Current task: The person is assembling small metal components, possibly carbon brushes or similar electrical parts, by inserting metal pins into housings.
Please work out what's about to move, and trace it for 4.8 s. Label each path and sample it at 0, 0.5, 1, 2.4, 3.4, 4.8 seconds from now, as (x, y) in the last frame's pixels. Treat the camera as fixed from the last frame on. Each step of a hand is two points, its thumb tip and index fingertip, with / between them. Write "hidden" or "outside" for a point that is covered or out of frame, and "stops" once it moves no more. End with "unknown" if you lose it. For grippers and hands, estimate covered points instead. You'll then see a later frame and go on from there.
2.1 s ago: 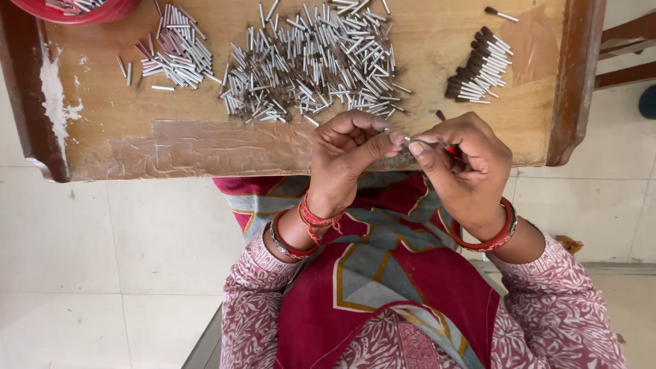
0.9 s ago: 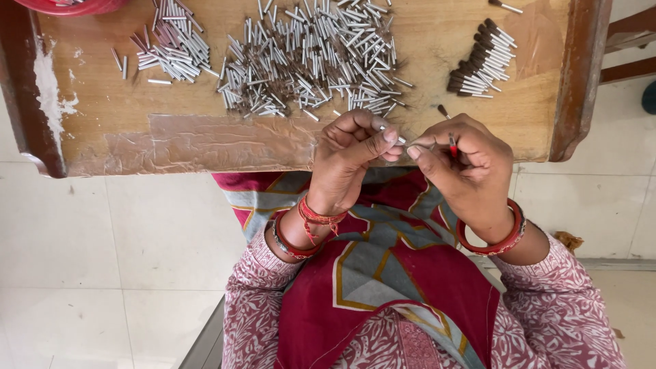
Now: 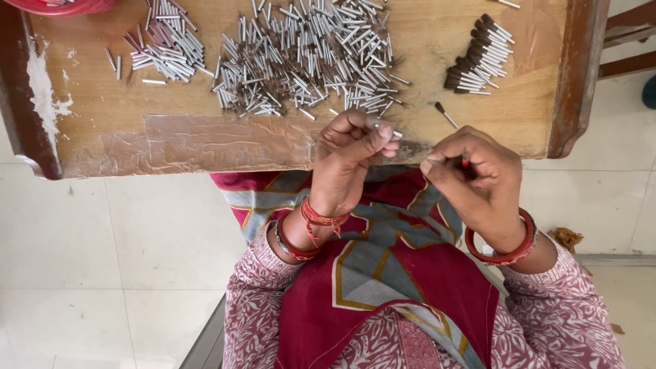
silver ferrule with brown bristles: (393, 132) (442, 175) (421, 156) (400, 143) (394, 140) (386, 139)
left hand: (381, 131)/(378, 129) (437, 181)/(433, 174) (414, 158)/(414, 147) (388, 134)/(385, 128) (380, 128)/(378, 122) (367, 127)/(363, 119)
right hand: (429, 166)/(437, 164) (485, 120)/(451, 125) (458, 134)/(445, 120) (421, 159)/(420, 148) (416, 153)/(419, 143) (407, 154)/(410, 146)

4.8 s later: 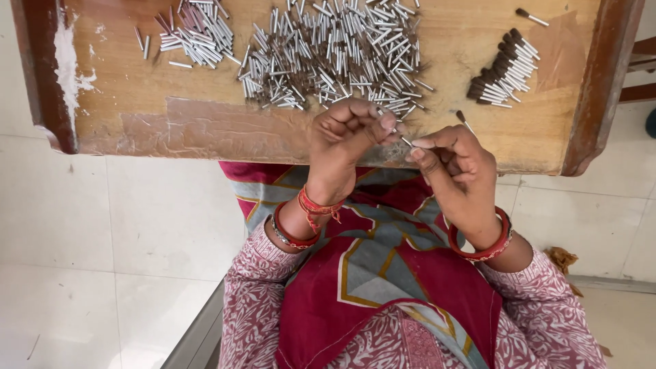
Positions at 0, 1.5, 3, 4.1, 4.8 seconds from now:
red-handled thin tool: hidden (469, 145) (451, 106) hidden (478, 137)
silver ferrule with brown bristles: (402, 137) (419, 150) hidden hidden hidden
silver ferrule with brown bristles: hidden hidden (415, 104) (427, 138) (434, 139)
left hand: (383, 123)/(381, 115) (418, 159)/(414, 147) (414, 122)/(399, 88) (410, 131)/(411, 121) (424, 154)/(429, 143)
right hand: (421, 154)/(425, 146) (431, 148)/(436, 142) (432, 121)/(443, 104) (447, 151)/(442, 141) (447, 146)/(452, 135)

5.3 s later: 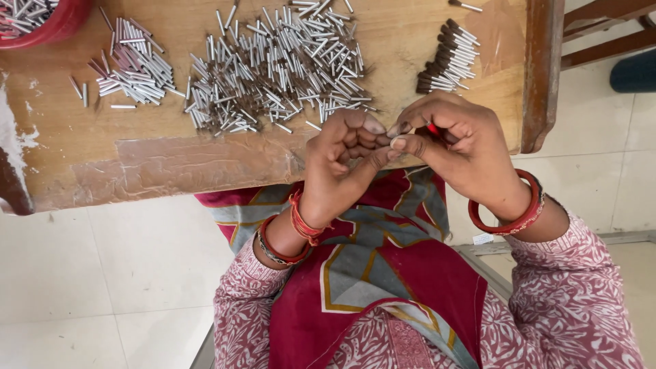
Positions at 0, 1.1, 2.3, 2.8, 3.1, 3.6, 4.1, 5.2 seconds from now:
red-handled thin tool: (434, 128) (443, 120) (405, 37) (418, 58) (428, 73) (401, 146) hidden hidden
silver ferrule with brown bristles: (392, 140) (422, 113) hidden hidden hidden hidden hidden hidden
silver ferrule with brown bristles: hidden hidden hidden hidden (394, 60) (360, 126) (373, 148) (368, 128)
left hand: (391, 151)/(377, 126) (354, 154)/(349, 144) (286, 252)/(270, 252) (270, 247)/(243, 232) (276, 228)/(247, 196) (357, 136)/(352, 119) (365, 153)/(361, 143) (358, 131)/(351, 118)
right hand: (400, 142)/(408, 135) (421, 127)/(431, 111) (389, 60)/(405, 36) (399, 76)/(409, 55) (399, 91)/(413, 63) (367, 136)/(377, 122) (408, 102)/(375, 80) (392, 141)/(391, 128)

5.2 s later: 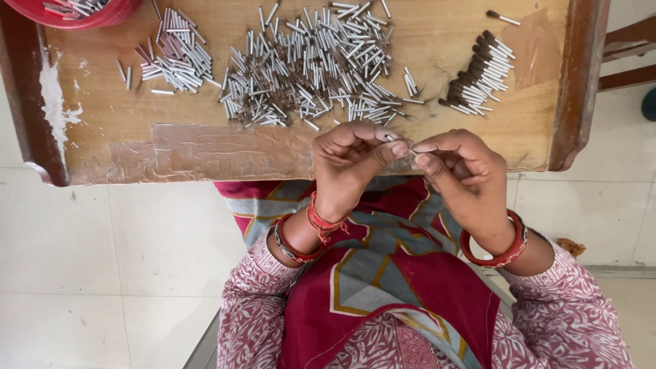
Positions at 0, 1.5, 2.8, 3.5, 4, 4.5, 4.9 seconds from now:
red-handled thin tool: hidden hidden (457, 149) (469, 142) (424, 88) (442, 150) (445, 148)
silver ferrule with brown bristles: (404, 147) (408, 149) (411, 156) (448, 149) hidden hidden hidden
silver ferrule with brown bristles: (411, 80) (411, 80) (411, 80) (411, 80) (413, 111) (415, 138) (405, 139)
left hand: (394, 148)/(389, 136) (388, 135)/(382, 129) (407, 168)/(408, 158) (416, 204)/(431, 190) (402, 134)/(393, 125) (409, 147)/(409, 139) (386, 133)/(389, 125)
right hand: (425, 161)/(426, 149) (425, 162)/(429, 154) (420, 158)/(424, 152) (447, 150)/(461, 147) (420, 99)/(432, 94) (454, 103)/(425, 88) (432, 150)/(428, 139)

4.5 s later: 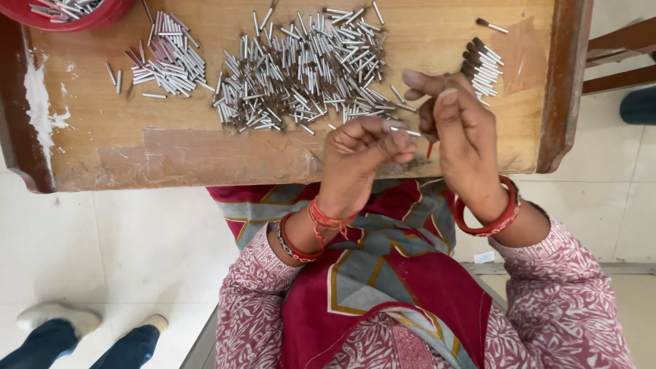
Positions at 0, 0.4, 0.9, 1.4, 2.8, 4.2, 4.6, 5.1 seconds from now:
red-handled thin tool: (430, 141) (434, 140) (438, 138) (442, 136) (407, 81) hidden (445, 133) (449, 134)
silver ferrule with brown bristles: (404, 130) (401, 130) (400, 134) (387, 125) hidden hidden hidden hidden
silver ferrule with brown bristles: (397, 93) (397, 93) (397, 93) (397, 93) (390, 91) (399, 136) (408, 139) (405, 142)
left hand: (397, 140)/(397, 131) (373, 126)/(376, 117) (381, 132)/(380, 121) (384, 136)/(382, 122) (392, 130)/(381, 115) (381, 132)/(381, 114) (401, 151)/(403, 137) (404, 151)/(394, 133)
right hand: (442, 93)/(412, 78) (421, 142)/(416, 131) (419, 146)/(413, 136) (420, 138)/(422, 122) (398, 97)/(410, 90) (421, 147)/(419, 141) (417, 144)/(424, 130) (415, 142)/(432, 139)

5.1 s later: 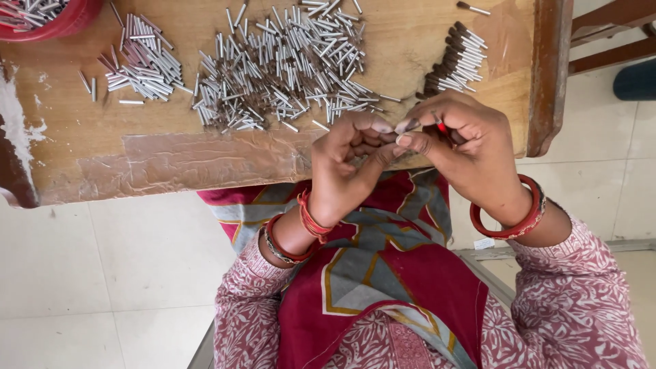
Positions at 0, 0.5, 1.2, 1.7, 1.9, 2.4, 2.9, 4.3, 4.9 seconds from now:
red-handled thin tool: (442, 127) (433, 97) (417, 96) (423, 110) (426, 115) (431, 127) (444, 127) (386, 85) hidden
silver ferrule with brown bristles: (390, 98) (390, 98) (408, 145) (394, 128) (395, 136) (379, 122) (398, 142) stops
silver ferrule with brown bristles: hidden hidden hidden hidden hidden hidden hidden (371, 114) (398, 122)
left hand: (397, 146)/(386, 128) (387, 149)/(385, 138) (400, 152)/(400, 139) (377, 131)/(373, 117) (381, 140)/(376, 128) (376, 136)/(375, 121) (396, 152)/(394, 143) (364, 122)/(355, 114) (386, 126)/(387, 116)
right hand: (407, 136)/(424, 132) (415, 108)/(428, 98) (419, 98)/(386, 81) (416, 138)/(408, 129) (413, 146)/(409, 136) (412, 133)/(410, 115) (408, 139)/(413, 134) (382, 98)/(392, 87) (437, 89)/(418, 73)

